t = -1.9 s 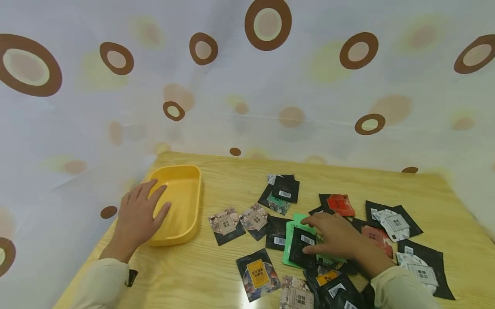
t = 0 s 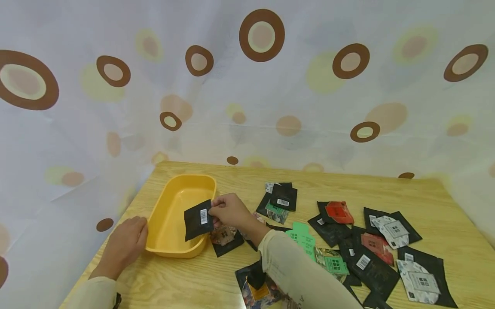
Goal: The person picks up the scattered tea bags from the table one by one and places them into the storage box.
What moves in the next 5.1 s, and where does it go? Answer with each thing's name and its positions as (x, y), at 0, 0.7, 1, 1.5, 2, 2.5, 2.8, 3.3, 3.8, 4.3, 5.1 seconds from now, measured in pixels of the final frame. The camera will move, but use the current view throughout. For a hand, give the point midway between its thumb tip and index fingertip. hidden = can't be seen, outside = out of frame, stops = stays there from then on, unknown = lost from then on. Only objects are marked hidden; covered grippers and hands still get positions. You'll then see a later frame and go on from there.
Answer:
black tea bag with barcode: (199, 220) (184, 236) stops
beige floral tea bag: (226, 238) (226, 238) (226, 238) (224, 237) (231, 227) (221, 192) (197, 213) (183, 227) stops
pinkish floral tea bag: (258, 220) (258, 220) (258, 220) (258, 220) (258, 220) (258, 220) (258, 220) (258, 220) (258, 220) (258, 220) (250, 225)
right hand: (218, 207) (220, 208) (237, 219) (236, 229) (247, 216) (238, 188) (214, 207) (203, 215) (248, 201) (269, 220) (265, 216)

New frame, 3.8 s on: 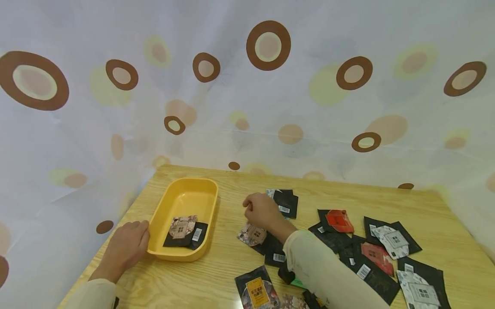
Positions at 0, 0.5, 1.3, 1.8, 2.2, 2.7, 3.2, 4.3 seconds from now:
pinkish floral tea bag: (253, 236) (253, 236) (253, 228) (242, 205) (219, 202) (199, 220) (203, 219) (203, 219)
black tea bag with barcode: (275, 253) (275, 253) (275, 253) (275, 253) (275, 253) (275, 253) (275, 253) (264, 245)
right hand: (250, 206) (269, 225) (266, 221) (256, 199) (236, 197) (222, 205) (264, 210) (272, 230)

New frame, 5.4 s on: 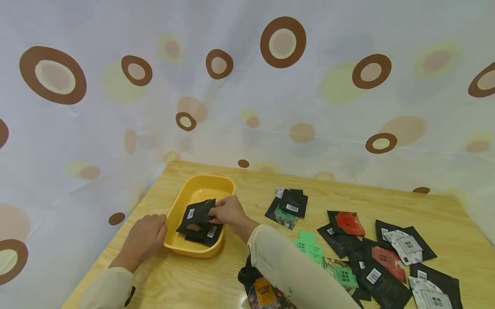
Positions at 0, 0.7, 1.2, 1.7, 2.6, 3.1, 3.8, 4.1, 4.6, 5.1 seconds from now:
black tea bag with barcode: (197, 218) (197, 206) stops
black tea bag with orange label: (265, 293) (265, 293) (265, 293) (262, 291) (245, 270) (226, 210) (215, 201) stops
right hand: (218, 211) (224, 208) (259, 253) (263, 276) (259, 252) (248, 208) (231, 199) (253, 189) (306, 197) (302, 203)

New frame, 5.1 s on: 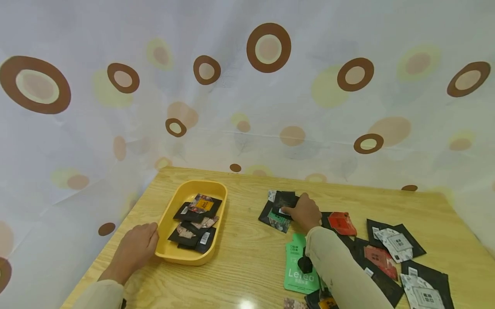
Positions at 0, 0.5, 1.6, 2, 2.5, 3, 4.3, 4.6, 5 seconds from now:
black tea bag with barcode: (285, 204) (287, 204) (223, 200) (193, 224) (179, 240) stops
black tea bag with green label: (275, 219) (275, 219) (275, 219) (275, 219) (275, 219) (275, 219) (272, 218) (257, 211) (231, 205)
right hand: (294, 205) (300, 207) (244, 198) (214, 215) (210, 217) (284, 197) (284, 205) (269, 200) (246, 198)

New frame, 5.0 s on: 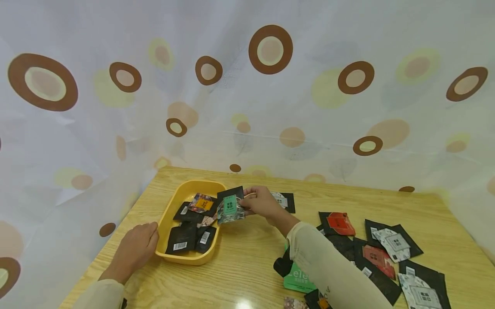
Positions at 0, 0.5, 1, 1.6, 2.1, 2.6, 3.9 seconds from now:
black tea bag with green label: (231, 205) (199, 224) (202, 235) stops
black and white patterned tea bag: (283, 202) (283, 202) (283, 202) (283, 202) (278, 203) (283, 210) (206, 207)
right hand: (246, 198) (217, 210) (228, 206) (284, 189) (285, 198) (287, 202) (225, 198)

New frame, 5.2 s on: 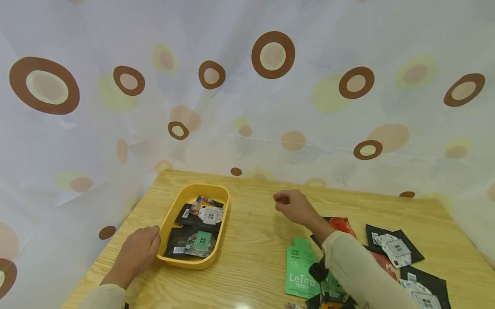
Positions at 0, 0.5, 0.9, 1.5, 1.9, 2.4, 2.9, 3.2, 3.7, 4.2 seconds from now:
black tea bag with red label: (340, 227) (340, 227) (337, 226) (326, 213) (298, 203) (253, 200) (216, 209) (209, 213) (207, 209) (208, 208)

